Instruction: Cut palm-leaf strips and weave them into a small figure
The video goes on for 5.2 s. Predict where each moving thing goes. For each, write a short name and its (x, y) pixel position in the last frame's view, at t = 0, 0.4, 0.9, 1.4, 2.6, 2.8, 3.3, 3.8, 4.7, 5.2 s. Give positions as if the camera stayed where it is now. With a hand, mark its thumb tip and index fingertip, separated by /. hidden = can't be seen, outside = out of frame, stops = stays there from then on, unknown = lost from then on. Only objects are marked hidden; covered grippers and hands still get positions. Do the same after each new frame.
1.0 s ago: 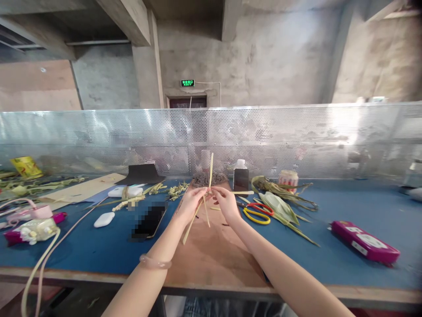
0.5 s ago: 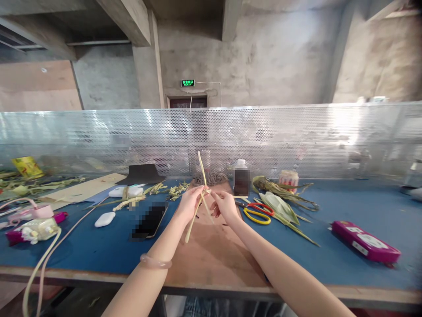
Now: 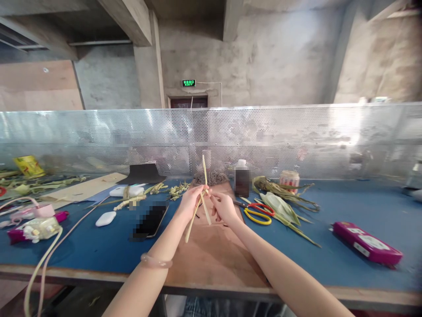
left hand: (204, 186)/(206, 187) (203, 186)/(205, 187) (204, 188)/(206, 188) (207, 189)/(208, 189) (210, 195)/(210, 192) (209, 195)/(209, 192) (203, 192)/(202, 189) (204, 192)/(203, 189) (204, 190)/(206, 189) (208, 194)/(208, 190)
right hand: (211, 196)/(207, 199) (210, 199)/(206, 193) (200, 206)/(196, 207) (213, 191)/(213, 196) (215, 190)/(215, 195) (215, 190)/(217, 195) (213, 193)/(210, 189) (213, 196)/(210, 189) (213, 197)/(208, 185) (216, 200)/(210, 184)

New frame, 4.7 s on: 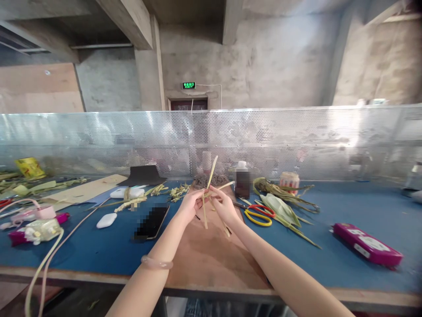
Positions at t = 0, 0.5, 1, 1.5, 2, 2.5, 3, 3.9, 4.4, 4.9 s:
left hand: (205, 192)/(207, 190) (209, 196)/(209, 192) (207, 194)/(207, 192) (211, 197)/(211, 194) (214, 198)/(212, 197) (213, 198)/(208, 195) (215, 198)/(215, 192) (211, 194)/(210, 192) (212, 195)/(210, 192) (213, 197)/(211, 193)
right hand: (214, 199)/(209, 186) (217, 201)/(211, 185) (210, 197)/(206, 196) (218, 192)/(214, 193) (214, 192)/(214, 189) (214, 192)/(215, 189) (216, 194)/(221, 181) (222, 196)/(211, 189) (218, 197)/(209, 189) (218, 195)/(212, 194)

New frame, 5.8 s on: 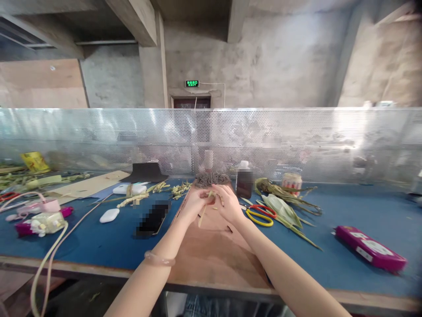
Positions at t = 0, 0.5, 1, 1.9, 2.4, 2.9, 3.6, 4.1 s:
left hand: (216, 198)/(215, 192) (217, 200)/(217, 192) (214, 193)/(216, 193) (212, 192)/(214, 196) (213, 192)/(215, 195) (211, 189)/(209, 193) (209, 189)/(207, 192) (205, 186)/(199, 187)
right hand: (219, 196)/(211, 185) (216, 202)/(208, 185) (216, 204)/(212, 180) (216, 203)/(219, 177) (214, 205)/(217, 177) (229, 184)/(223, 190) (220, 188)/(217, 183) (220, 189)/(219, 181)

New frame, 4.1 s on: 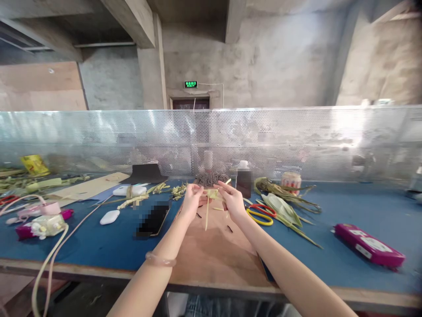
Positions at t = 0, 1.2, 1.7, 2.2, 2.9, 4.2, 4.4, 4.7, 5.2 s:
pale woven palm-leaf strips: (211, 193) (204, 193) (207, 191) (219, 189) (214, 191) (205, 192) stops
left hand: (205, 187)/(199, 188) (188, 188)/(183, 181) (182, 190)/(177, 184) unknown
right hand: (220, 189)/(218, 181) (223, 188)/(222, 180) (225, 187)/(224, 179) (226, 185)/(224, 178) (226, 184)/(225, 178) (211, 196)/(212, 188) (209, 202)/(211, 188) (209, 204)/(211, 187) (207, 206)/(212, 183)

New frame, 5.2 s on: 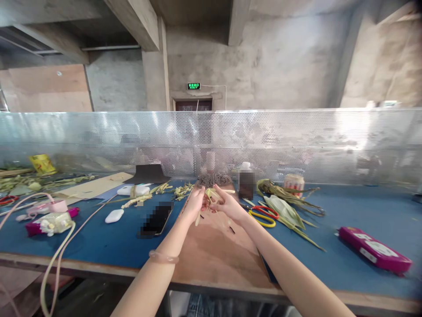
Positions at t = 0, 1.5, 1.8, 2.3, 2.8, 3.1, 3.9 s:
pale woven palm-leaf strips: (209, 193) (209, 192) (209, 194) (210, 197) (211, 202) (210, 203) (207, 201)
left hand: (206, 187)/(210, 194) (206, 188)/(209, 195) (207, 189)/(210, 195) (209, 188)/(212, 197) (216, 193)/(219, 200) (216, 195)/(217, 201) (210, 191)/(207, 200)
right hand: (210, 207)/(214, 184) (214, 207)/(217, 181) (213, 207)/(215, 182) (214, 200)/(214, 182) (213, 204)/(213, 184) (213, 203)/(213, 183) (211, 205)/(215, 212)

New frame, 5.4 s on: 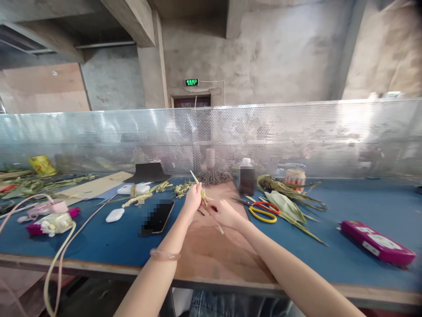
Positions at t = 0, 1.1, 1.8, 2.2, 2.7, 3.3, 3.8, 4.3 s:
pale woven palm-leaf strips: (203, 195) (205, 189) (208, 188) (208, 189) (204, 189) (203, 190) (206, 196) (206, 194)
left hand: (202, 183)/(202, 192) (203, 184)/(202, 187) (211, 189)/(211, 187) (209, 189)/(209, 187) (205, 184)/(208, 187) (203, 184)/(206, 187) (209, 190)/(210, 189) (210, 191)/(211, 189)
right hand: (208, 207)/(210, 214) (216, 196)/(218, 199) (206, 206)/(210, 211) (204, 211)/(210, 216) (201, 211)/(208, 216) (200, 216)/(206, 221) (202, 213)/(206, 217) (213, 194)/(212, 201)

